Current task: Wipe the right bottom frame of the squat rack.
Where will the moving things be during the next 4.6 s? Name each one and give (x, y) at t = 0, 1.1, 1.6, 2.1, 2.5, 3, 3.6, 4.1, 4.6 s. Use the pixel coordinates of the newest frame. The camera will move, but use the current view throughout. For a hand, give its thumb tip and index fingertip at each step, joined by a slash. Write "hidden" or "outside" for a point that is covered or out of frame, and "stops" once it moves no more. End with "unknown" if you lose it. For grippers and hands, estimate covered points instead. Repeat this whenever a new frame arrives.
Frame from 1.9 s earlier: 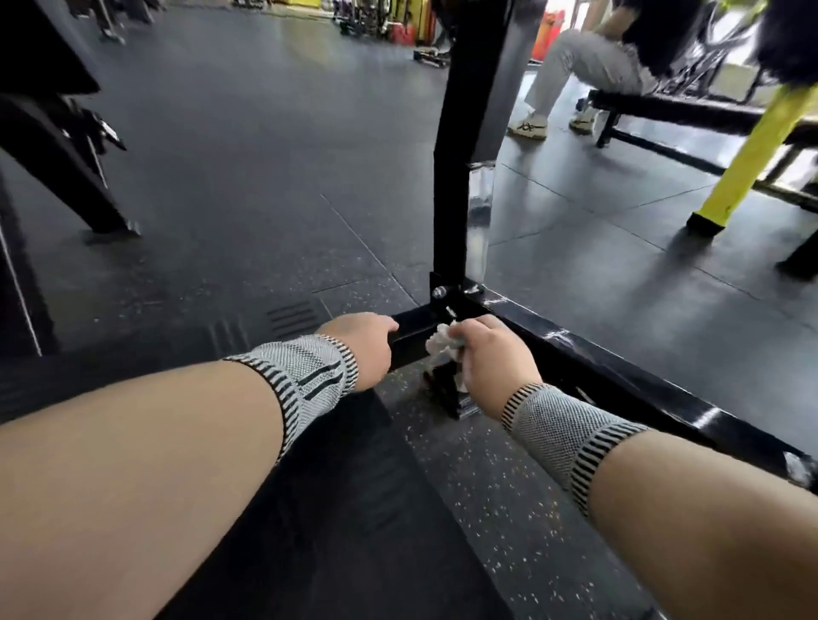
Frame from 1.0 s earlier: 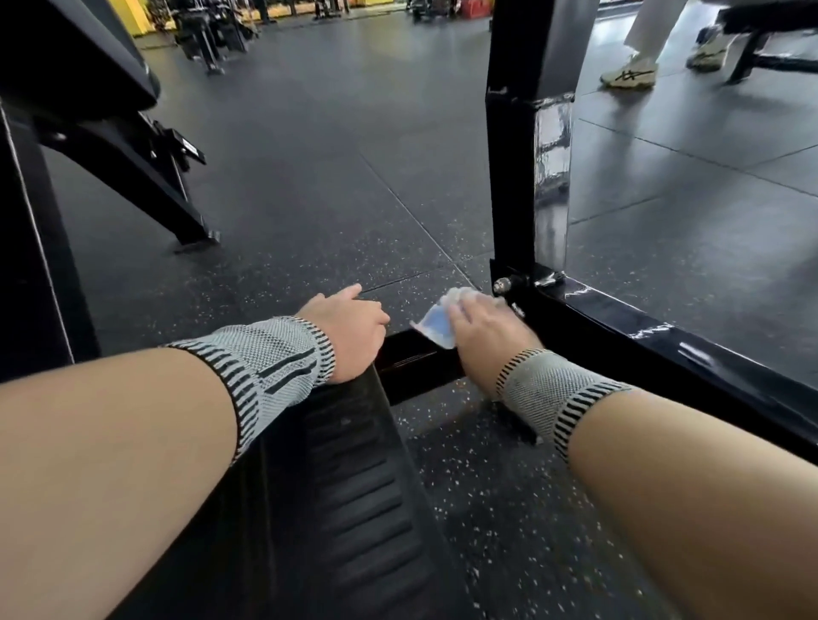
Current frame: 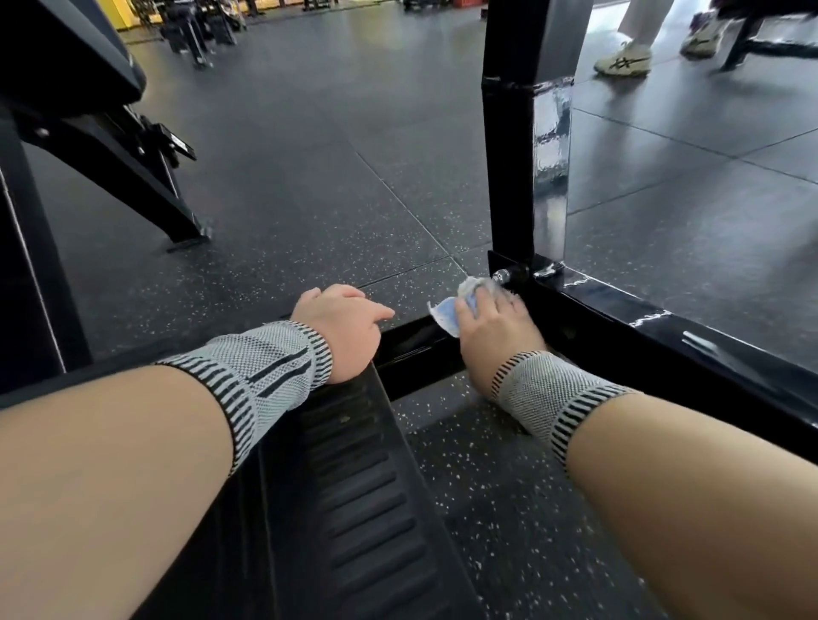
white and blue cleaning cloth: (458, 306) (449, 303) (427, 324) (445, 308) (465, 368) (449, 323) (445, 348) (532, 317) (563, 281)
left hand: (369, 314)/(396, 304) (374, 331)/(392, 321) (372, 328)/(407, 320) (413, 339)/(422, 334) (406, 328)/(436, 318) (405, 317)/(419, 305) (418, 333)/(449, 318) (423, 323)/(469, 304) (497, 332)/(533, 259)
right hand: (472, 339)/(464, 283) (455, 346)/(449, 284) (428, 367)/(426, 306) (443, 351)/(441, 302) (471, 367)/(468, 351) (430, 342)/(420, 334) (448, 360)/(457, 345) (536, 306)/(538, 296) (591, 346)/(588, 292)

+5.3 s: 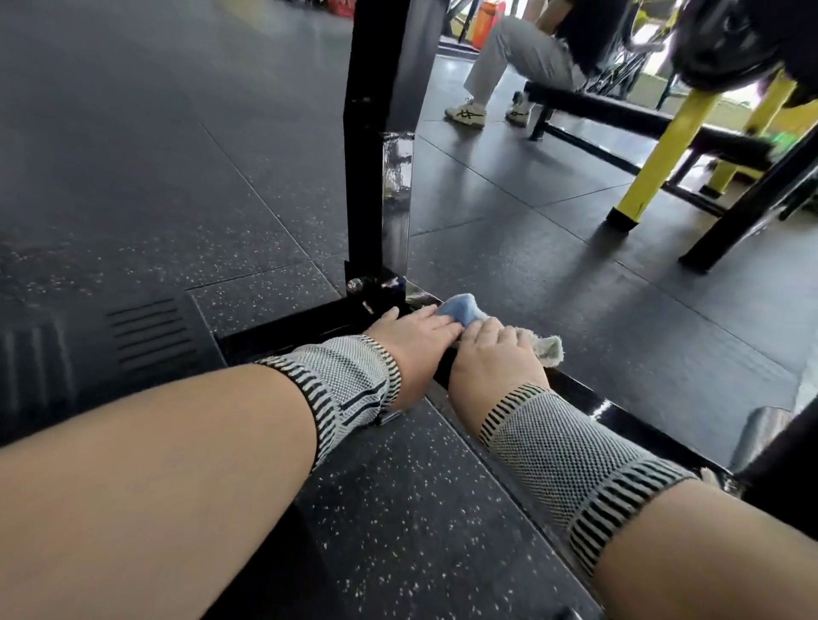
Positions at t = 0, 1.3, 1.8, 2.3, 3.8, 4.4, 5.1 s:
white and blue cleaning cloth: (486, 322) (554, 358) (567, 368) (583, 379) (474, 358) (470, 328) (417, 290)
left hand: (424, 370)/(464, 309) (463, 394)/(510, 353) (446, 366)/(469, 323) (480, 425)/(543, 358) (415, 380)/(450, 353) (408, 376)/(430, 303) (382, 353)/(406, 284)
right hand: (457, 359)/(484, 317) (515, 392)/(536, 352) unknown

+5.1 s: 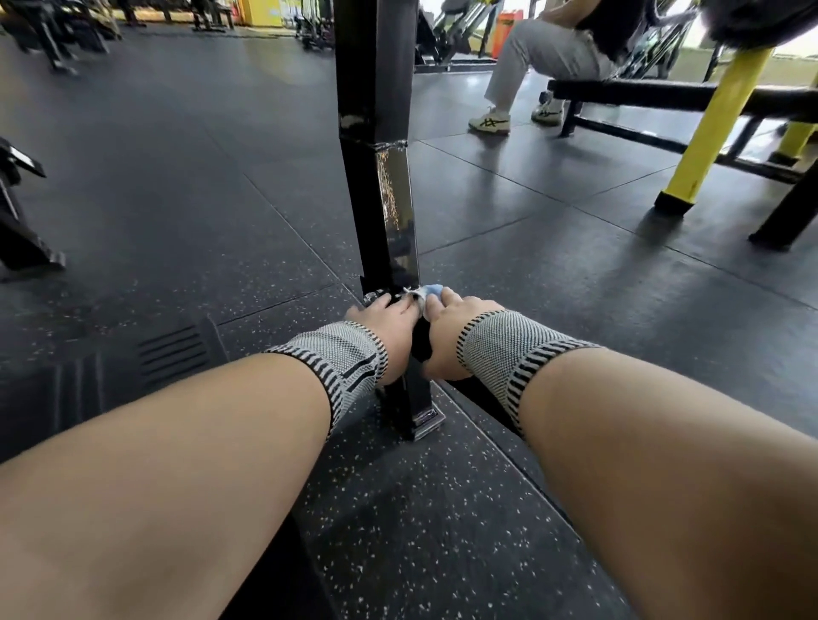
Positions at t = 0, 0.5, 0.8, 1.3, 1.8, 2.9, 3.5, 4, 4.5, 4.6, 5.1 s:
white and blue cleaning cloth: (427, 295) (518, 325) (603, 365) (578, 418) (532, 404) (469, 367) (471, 370) (446, 356) (452, 357) (438, 350) (421, 343)
left hand: (397, 363)/(417, 291) (460, 396)/(496, 319) (515, 435)/(570, 353) (442, 447)/(482, 356) (411, 448)/(442, 371) (388, 438)/(391, 360) (380, 471)/(366, 387) (377, 469)/(365, 403) (346, 427)/(323, 373) (325, 430)/(298, 380) (327, 434)/(302, 381)
right hand: (417, 367)/(425, 291) (494, 395)/(519, 322) (570, 426)/(601, 357) (574, 508)/(545, 413) (534, 489)/(499, 409) (477, 430)/(448, 369) (479, 430)/(455, 364) (455, 412)/(431, 353) (462, 418)/(439, 364) (452, 407)/(428, 358) (431, 393)/(414, 344)

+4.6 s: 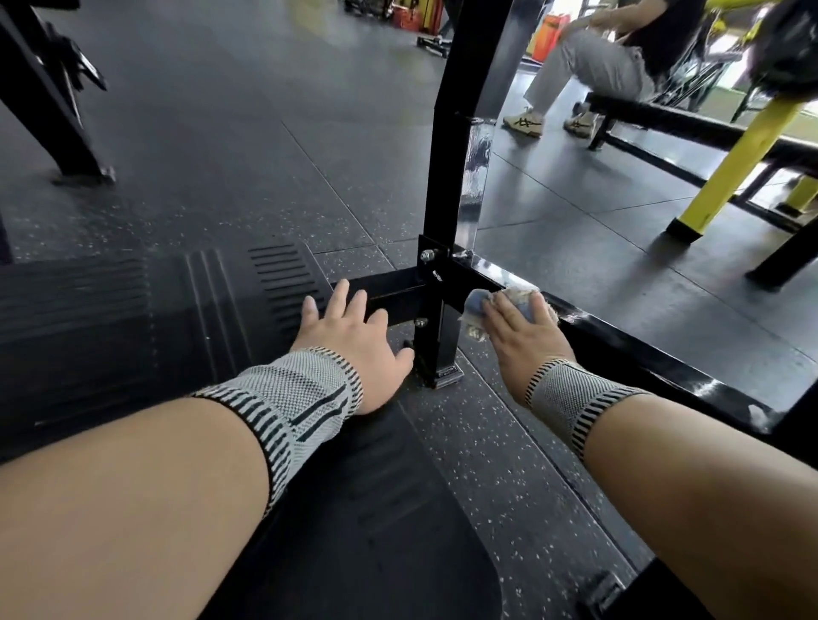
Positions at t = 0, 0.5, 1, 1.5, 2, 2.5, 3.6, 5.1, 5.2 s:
white and blue cleaning cloth: (492, 303) (477, 296) (497, 312) (637, 395) (680, 426) (602, 419) outside outside outside
left hand: (410, 342)/(381, 304) (411, 345)/(384, 305) (403, 342)/(380, 300) (577, 394)/(557, 396) (648, 382)/(648, 425) (589, 337)/(608, 383) outside outside outside
right hand: (497, 350)/(480, 309) (480, 338)/(470, 296) (498, 361)/(487, 311) (617, 457)/(617, 377) (635, 491)/(642, 410) (622, 460)/(604, 420) outside outside outside

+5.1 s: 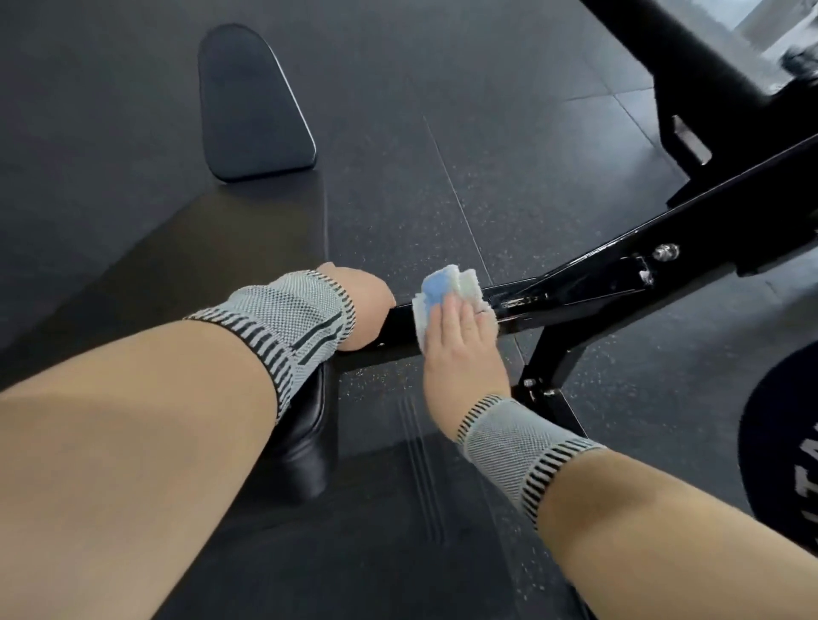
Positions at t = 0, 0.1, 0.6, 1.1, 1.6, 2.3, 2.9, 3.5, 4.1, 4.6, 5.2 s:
white and blue cleaning cloth: (449, 297) (414, 308) (431, 302) (462, 292) (386, 318) (439, 302) (442, 292) (415, 293) (376, 321) (403, 308) (470, 343)
left hand: (366, 319)/(382, 318) (357, 328)/(375, 318) (360, 329)/(396, 275) (423, 380)/(415, 320) (376, 391)/(354, 330) (414, 379)/(411, 320) (446, 359)/(431, 294) (456, 348)/(420, 288) (397, 392)/(363, 324) (410, 391)/(398, 317) (475, 391)/(492, 346)
right hand: (431, 350)/(437, 297) (398, 367)/(393, 307) (442, 357)/(424, 292) (462, 342)/(454, 287) (404, 377)/(374, 316) (455, 364)/(433, 298) (457, 337)/(444, 313) (470, 317)/(422, 313) (414, 348)/(370, 317) (420, 332)/(411, 306) (495, 371)/(475, 347)

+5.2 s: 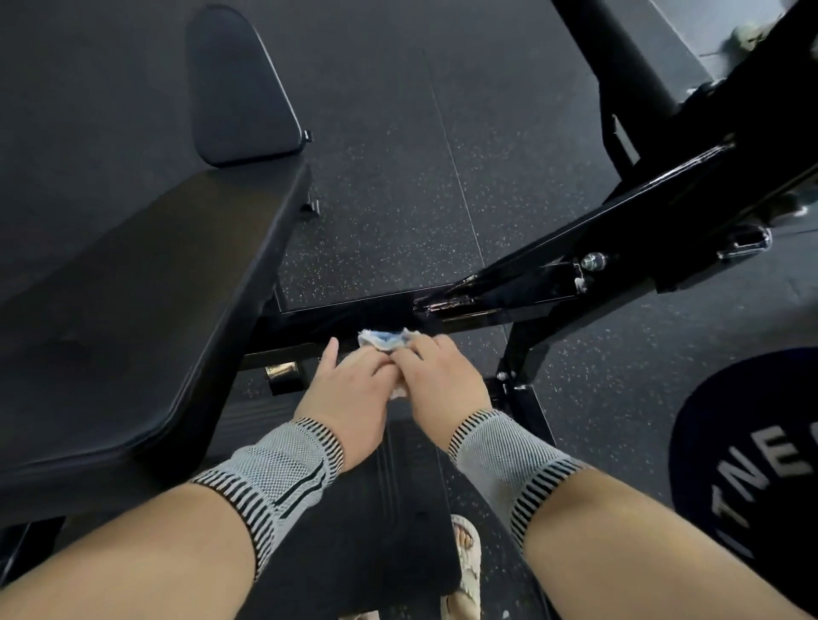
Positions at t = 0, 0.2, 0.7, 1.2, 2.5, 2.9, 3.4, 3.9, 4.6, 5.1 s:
white and blue cleaning cloth: (386, 345) (498, 340) (484, 327) (508, 292) (497, 321) (440, 336) (386, 350) (497, 325) (530, 315) outside
left hand: (381, 393)/(409, 350) (403, 378)/(425, 318) (419, 387)/(413, 320) (421, 383)/(416, 318) (396, 399)/(406, 334) (367, 418)/(365, 351) (345, 420)/(332, 352) (398, 401)/(401, 333) (461, 409)/(486, 295) (671, 581)/outside
right hand: (409, 374)/(395, 350) (493, 349)/(509, 343) (482, 323)/(495, 321) (502, 329)/(499, 275) (481, 322)/(493, 322) (441, 329)/(445, 338) (396, 349)/(392, 344) (492, 334)/(493, 331) (528, 335)/(528, 320) outside

